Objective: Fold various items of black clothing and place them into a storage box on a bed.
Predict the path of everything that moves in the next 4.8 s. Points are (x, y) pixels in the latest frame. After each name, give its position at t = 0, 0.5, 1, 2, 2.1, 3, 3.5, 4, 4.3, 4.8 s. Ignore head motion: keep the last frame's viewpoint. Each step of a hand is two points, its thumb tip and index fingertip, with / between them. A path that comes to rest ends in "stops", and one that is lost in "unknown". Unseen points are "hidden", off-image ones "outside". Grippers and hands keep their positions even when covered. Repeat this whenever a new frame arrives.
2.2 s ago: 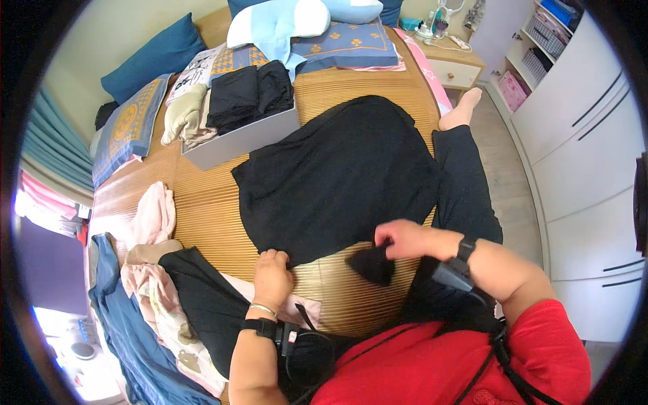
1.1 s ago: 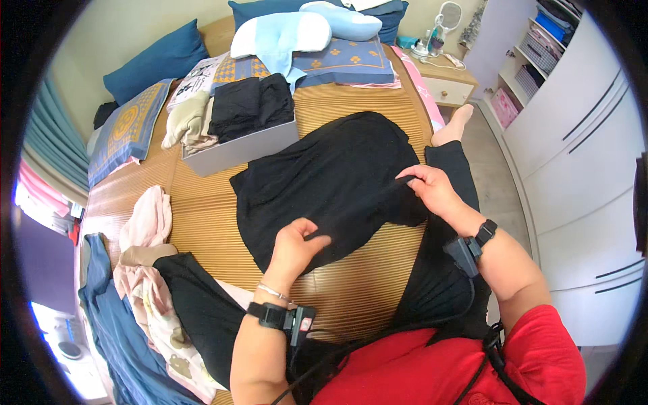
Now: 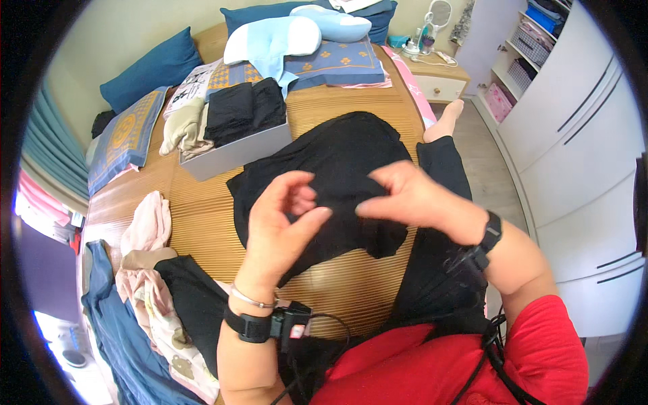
black long-sleeved shirt: (332, 177) (325, 194) (330, 209) (309, 224) (309, 218) (322, 198) (324, 198) (324, 192) (324, 191) (318, 186)
left hand: (319, 218)/(310, 186) (283, 282)/(281, 274) (283, 295)/(287, 290) (268, 244)/(254, 225) (258, 234)/(248, 225) (210, 171)/(204, 169) (210, 100)/(206, 92) (239, 211)/(239, 198) (219, 215)/(212, 212) (375, 238)/(365, 191)
right hand: (367, 213)/(370, 201) (504, 91)/(496, 86) (584, 231)/(577, 229) (535, 183)/(538, 194) (521, 169)/(526, 183) (479, 164)/(480, 169) (475, 166)/(482, 174) (475, 165)/(485, 177) (491, 163)/(496, 170) (369, 196)/(346, 175)

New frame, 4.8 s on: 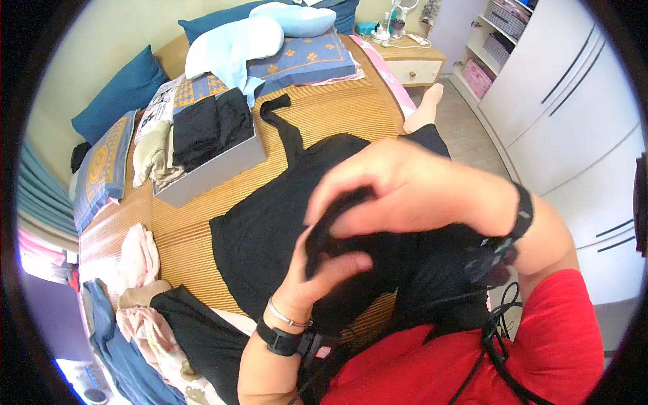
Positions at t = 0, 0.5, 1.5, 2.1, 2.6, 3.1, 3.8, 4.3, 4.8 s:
black long-sleeved shirt: (289, 218) (339, 281) (305, 252) (293, 229) (282, 235) (303, 221) (313, 215) stops
left hand: (361, 261)/(344, 210) (339, 253)/(319, 209) (315, 337)/(315, 330) (255, 281)/(253, 272) (231, 263)/(261, 257) (238, 279)/(226, 278) (258, 313)/(258, 309) (279, 304)/(268, 296) (288, 295)/(285, 288)
right hand: (346, 228)/(317, 208) (346, 258)/(330, 227) (573, 177)/(558, 146) (352, 8)/(347, 7) (280, 184)/(266, 168) (406, 228)/(410, 213) (423, 174)/(421, 167) (426, 180)/(419, 176) (414, 183)/(412, 179)

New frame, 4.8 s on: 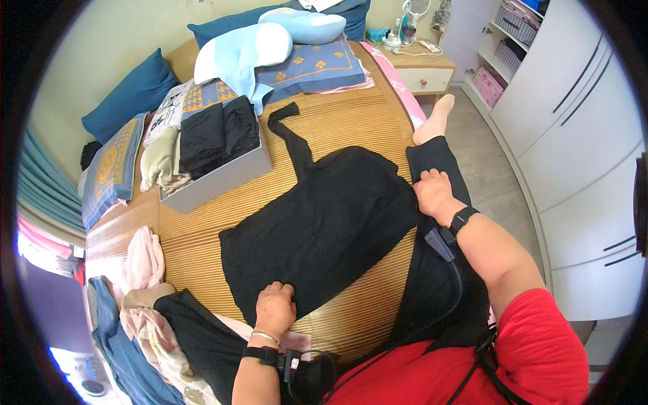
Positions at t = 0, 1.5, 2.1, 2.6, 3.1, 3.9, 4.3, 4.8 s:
black long-sleeved shirt: (322, 228) (316, 230) (319, 233) (318, 236) stops
left hand: (292, 303)/(289, 296) (197, 219)/(198, 206) (223, 298)/(227, 290) (248, 318)/(249, 315) (255, 329)/(256, 324) (261, 322)/(259, 316) (234, 298)/(239, 295) (253, 310)/(249, 311)
right hand: (424, 196)/(422, 191) (380, 197)/(377, 188) (416, 205)/(410, 202) (425, 210)/(419, 211) (424, 218)/(424, 217) stops

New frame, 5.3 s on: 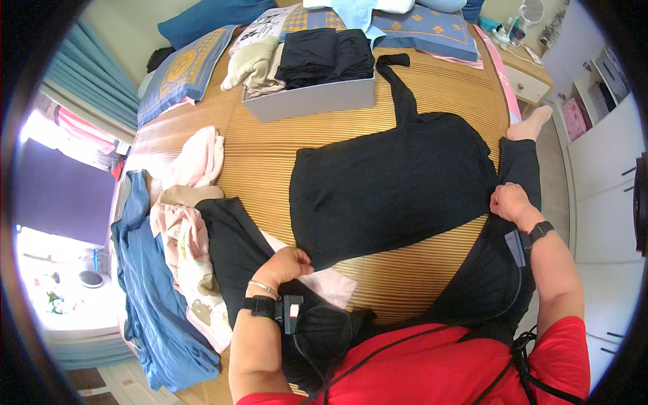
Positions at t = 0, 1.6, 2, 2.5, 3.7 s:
left hand: (314, 269)/(309, 266) (310, 232)/(304, 223) (322, 199)/(325, 187) (295, 224)/(300, 215) (290, 242)/(291, 240)

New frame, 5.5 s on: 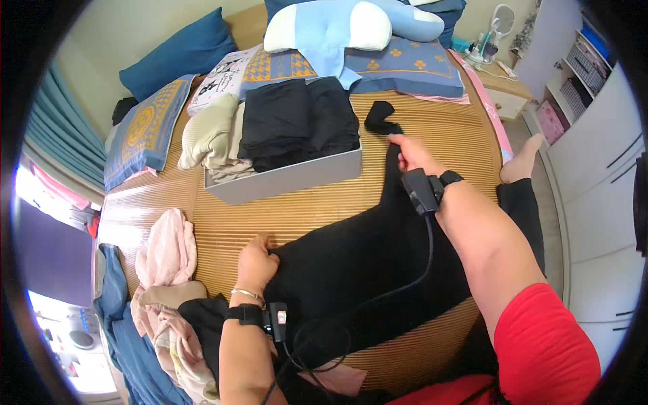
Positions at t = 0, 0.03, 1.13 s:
black long-sleeved shirt: (370, 273) (371, 273) (389, 297)
left hand: (271, 258)/(270, 249) (269, 258)/(267, 249) (295, 315)/(284, 309)
right hand: (388, 138)/(394, 147) (392, 135)/(398, 143) (440, 327)/(429, 310)

